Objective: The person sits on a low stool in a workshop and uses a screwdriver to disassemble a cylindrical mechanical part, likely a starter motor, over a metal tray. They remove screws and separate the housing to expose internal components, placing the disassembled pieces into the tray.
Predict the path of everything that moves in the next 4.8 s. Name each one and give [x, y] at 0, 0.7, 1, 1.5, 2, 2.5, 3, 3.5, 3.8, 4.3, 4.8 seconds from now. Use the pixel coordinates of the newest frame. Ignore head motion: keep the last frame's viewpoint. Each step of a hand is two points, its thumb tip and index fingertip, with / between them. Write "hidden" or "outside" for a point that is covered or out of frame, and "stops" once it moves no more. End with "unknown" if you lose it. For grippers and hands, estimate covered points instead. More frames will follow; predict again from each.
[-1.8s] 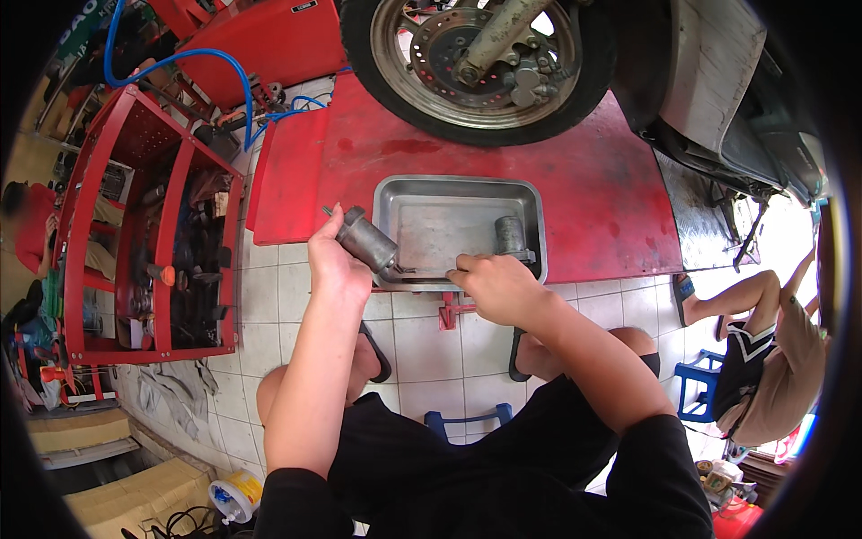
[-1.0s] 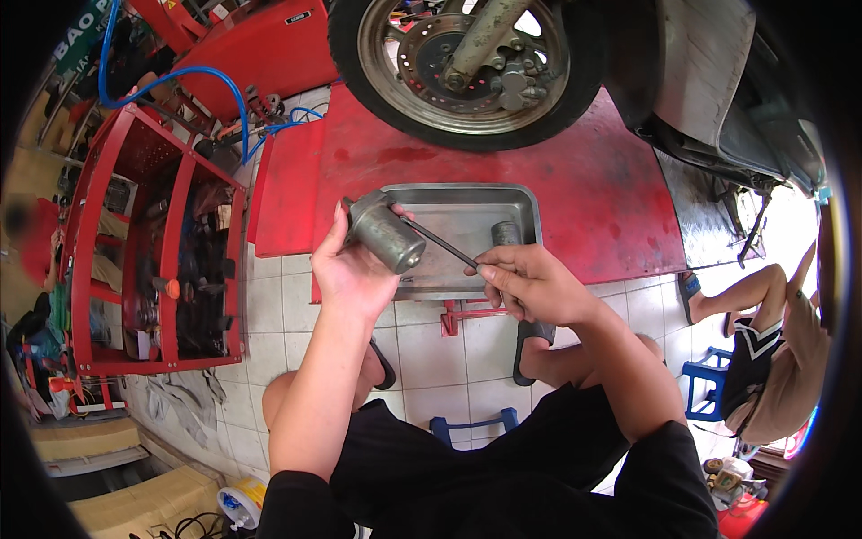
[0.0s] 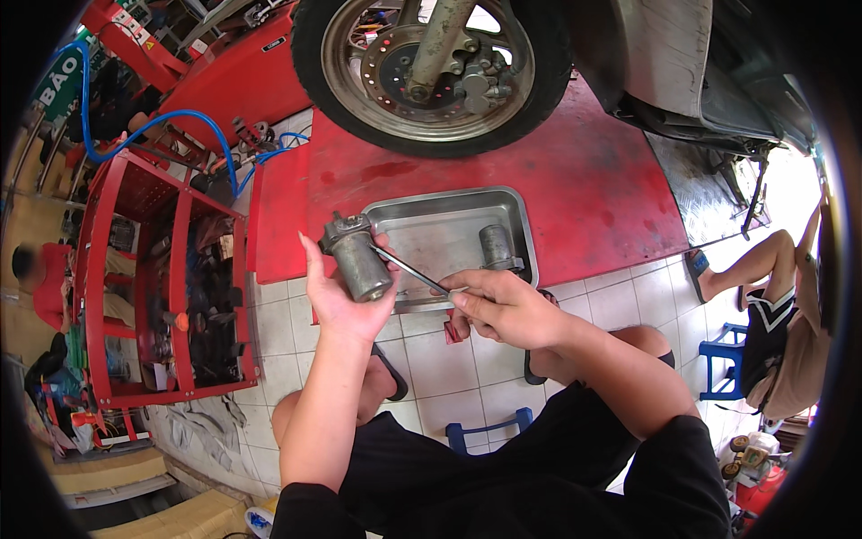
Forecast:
gray cylindrical starter motor housing: [358, 261] [378, 257] [393, 264] [383, 255] [377, 267] [375, 271] [372, 274] [367, 276] [368, 271] [362, 272] [365, 280]
long black screwdriver shaft: [415, 274] [447, 220] [451, 216] [445, 226] [430, 258] [447, 254] [446, 254] [446, 267] [445, 259] [445, 265] [437, 265]
left hand: [301, 235]/[367, 225] [411, 255]/[362, 222] [421, 270]/[379, 227] [413, 259]/[365, 233] [326, 229]/[389, 222] [355, 229]/[381, 233] [358, 230]/[379, 238] [377, 241]/[378, 239] [381, 241]/[375, 244] [382, 245]/[378, 254] [374, 244]/[374, 258]
right hand: [458, 297]/[438, 292] [484, 256]/[464, 254] [484, 257]/[465, 250] [478, 259]/[462, 251] [474, 280]/[462, 270] [499, 267]/[490, 254] [497, 266]/[490, 255] [497, 278]/[492, 277] [488, 267]/[486, 261] [475, 269]/[481, 265] [464, 269]/[482, 273]

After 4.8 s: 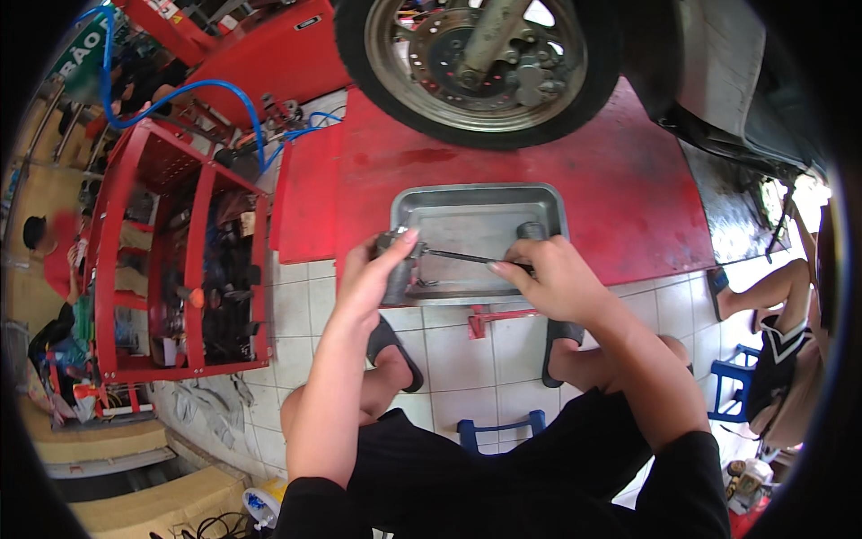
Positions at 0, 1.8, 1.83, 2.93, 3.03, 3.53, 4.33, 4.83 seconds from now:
gray cylindrical starter motor housing: [397, 268] [377, 260] [378, 259] [389, 265] [390, 265] [396, 264] [396, 274] [402, 269]
long black screwdriver shaft: [474, 259] [461, 273] [461, 273] [446, 281] [448, 283] [452, 284] [467, 258] [468, 268]
left hand: [411, 231]/[409, 245] [405, 241]/[387, 247] [406, 243]/[384, 246] [421, 262]/[380, 255] [420, 267]/[378, 253] [423, 268]/[382, 250] [383, 223]/[408, 234] [416, 241]/[411, 236]
right hand: [503, 266]/[519, 272] [478, 286]/[486, 274] [476, 287]/[483, 275] [473, 293]/[477, 286] [474, 295]/[477, 287] [484, 296]/[486, 287] [505, 268]/[503, 268] [498, 280]/[498, 289]

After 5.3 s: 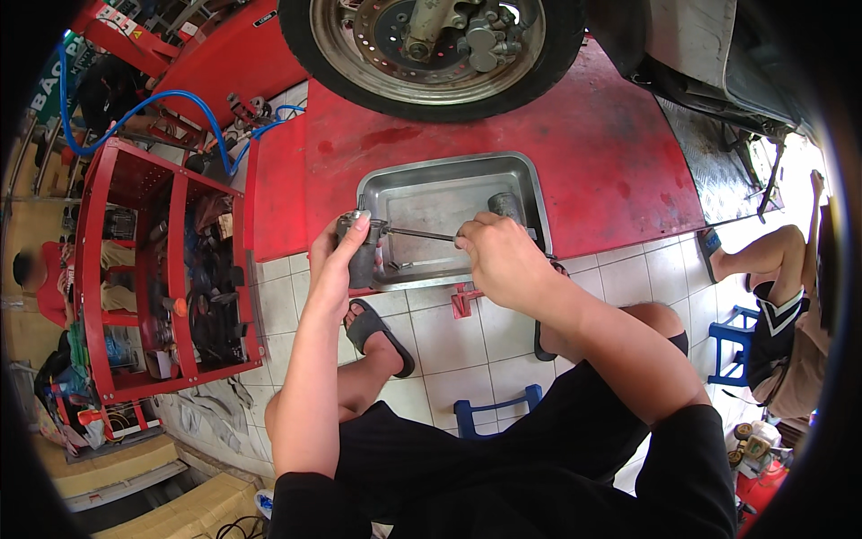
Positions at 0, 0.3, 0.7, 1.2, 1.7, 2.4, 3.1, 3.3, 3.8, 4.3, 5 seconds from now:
gray cylindrical starter motor housing: [361, 256] [366, 258] [363, 260] [362, 260] [364, 262] [349, 258] [346, 259] [344, 261] [349, 259] stops
long black screwdriver shaft: [431, 236] [437, 241] [444, 245] [443, 244] [444, 262] [486, 246] [423, 264] [464, 236] [423, 271] [455, 259] [456, 261]
left hand: [361, 215]/[368, 223] [369, 222]/[374, 226] [366, 224]/[372, 229] [364, 223]/[370, 230] [369, 225]/[374, 230] [344, 211]/[357, 227] [341, 210]/[355, 233] [338, 210]/[351, 231] [342, 210]/[356, 230] [345, 210]/[361, 228] [347, 209]/[363, 229]
right hand: [458, 247]/[466, 244] [466, 249]/[476, 245] [469, 254]/[475, 250] [469, 261]/[473, 250] [479, 267]/[466, 250] [516, 255]/[513, 251] [458, 278]/[454, 270] [491, 260]/[490, 255] [459, 290]/[457, 282] [485, 277]/[487, 273] [484, 279]/[483, 274]

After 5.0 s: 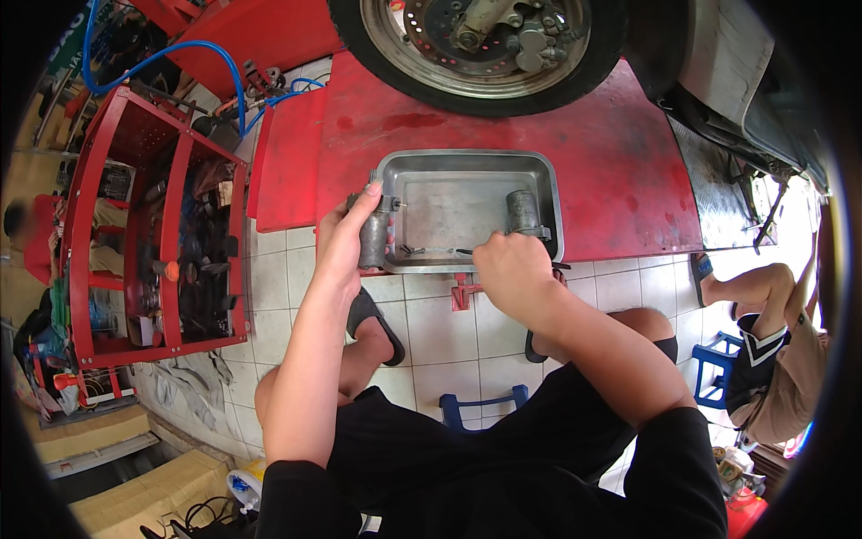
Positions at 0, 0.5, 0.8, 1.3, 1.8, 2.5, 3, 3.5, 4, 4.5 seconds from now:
gray cylindrical starter motor housing: [373, 234] [372, 233] [372, 234] [371, 234] [425, 229] [446, 249] [451, 239] [340, 222] [304, 181] [310, 178]
long black screwdriver shaft: [470, 251] [461, 244] [449, 254] [446, 247] [507, 187] [470, 213] [493, 181] [629, 193] [440, 182] [442, 191]
gray metal motor end cap: hidden hidden hidden hidden [446, 218] [467, 247] [469, 233] [613, 140] [433, 206] [412, 225]
dark motor armature with steel shaft: hidden hidden hidden hidden hidden hidden hidden [344, 213] [293, 156] [299, 150]
left hand: [374, 183]/[384, 207] [372, 182]/[384, 206] [373, 182]/[385, 207] [362, 181]/[385, 203] [460, 259]/[434, 184] [467, 277]/[446, 199] [461, 270]/[439, 177] [377, 243]/[334, 171] [337, 175]/[301, 133] [338, 177]/[303, 133]
right hand: [496, 272]/[495, 268] [490, 272]/[489, 263] [481, 279]/[479, 271] [480, 272]/[480, 261] [479, 222]/[473, 199] [468, 299]/[470, 226] [474, 281]/[467, 212] [603, 171]/[604, 118] [428, 230]/[447, 192] [423, 216]/[440, 204]

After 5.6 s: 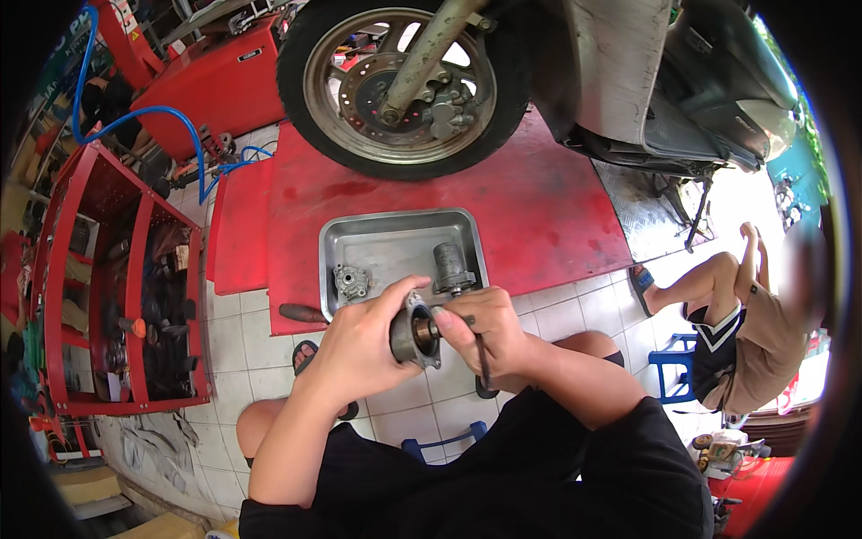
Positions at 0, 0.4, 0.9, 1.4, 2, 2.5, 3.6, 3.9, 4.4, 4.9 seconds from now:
gray cylindrical starter motor housing: [411, 334] [409, 340] [417, 331] [425, 327] [429, 324] [429, 350] [414, 397] [386, 352] [311, 283] [299, 286]
long black screwdriver shaft: [482, 358] [496, 356] [454, 343] [473, 308] [472, 336] [503, 347] [547, 340] [617, 231] [426, 215] [401, 248]
dark motor armature with steel shaft: [428, 329] [425, 336] hidden hidden hidden hidden [450, 379] [520, 255] [387, 249] [360, 240]
left hand: [419, 357]/[426, 279] [409, 368]/[422, 290] [428, 343]/[422, 280] [434, 352]/[421, 307] [439, 333]/[416, 314] [442, 384]/[438, 348] [397, 434]/[419, 424] [392, 392]/[396, 369] [310, 314]/[298, 295] [301, 314]/[286, 302]
right hand: [438, 318]/[455, 337] [442, 321]/[461, 346] [418, 314]/[444, 333] [428, 301]/[456, 328] [433, 301]/[460, 321] [437, 321]/[470, 331] [509, 334]/[527, 335] [552, 210]/[552, 236] [404, 222]/[422, 235] [382, 220]/[385, 237]

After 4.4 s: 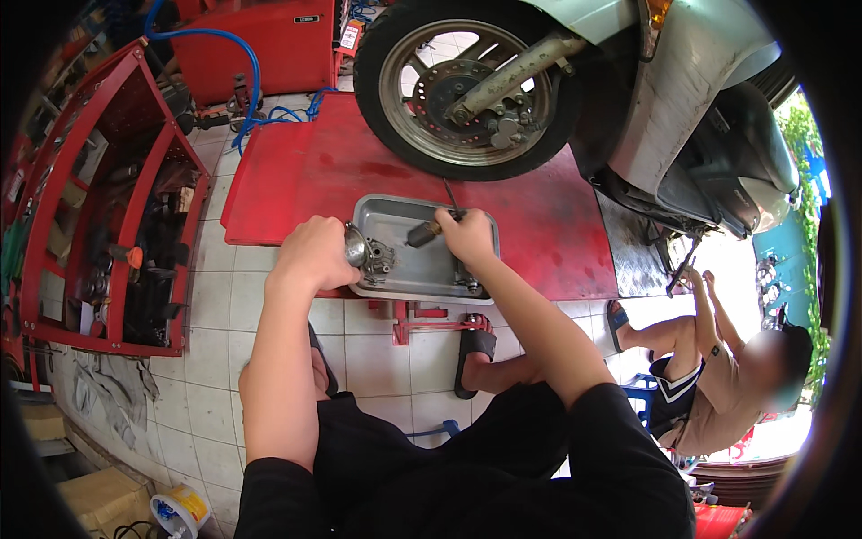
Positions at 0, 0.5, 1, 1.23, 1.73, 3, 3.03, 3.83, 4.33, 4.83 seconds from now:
gray cylindrical starter motor housing: [353, 247] [342, 246] [346, 244] [354, 238] [375, 260] [410, 268] [410, 269] [373, 212] [379, 220] [397, 217]
long black screwdriver shaft: [459, 213] [421, 239] [426, 242] [463, 234] [558, 222] [536, 235] [537, 235] [535, 234] [534, 234] [499, 251]
dark motor armature with steel shaft: [426, 233] [390, 221] [391, 237] stops
left hand: [346, 275]/[334, 255] [338, 273]/[322, 259] [342, 273]/[329, 253] [358, 261]/[343, 239] [386, 283]/[371, 247] [411, 289]/[415, 247] [411, 288]/[414, 247] [392, 211]/[366, 209] [379, 211]/[355, 213] [382, 206]/[368, 195]
right hand: [439, 214]/[450, 230] [409, 209]/[409, 225] [409, 208]/[411, 230] [447, 205]/[445, 226] [532, 216]/[525, 242] [520, 233]/[514, 237] [520, 233]/[513, 238] [523, 232]/[519, 239] [524, 232]/[515, 237] [507, 242]/[491, 243]

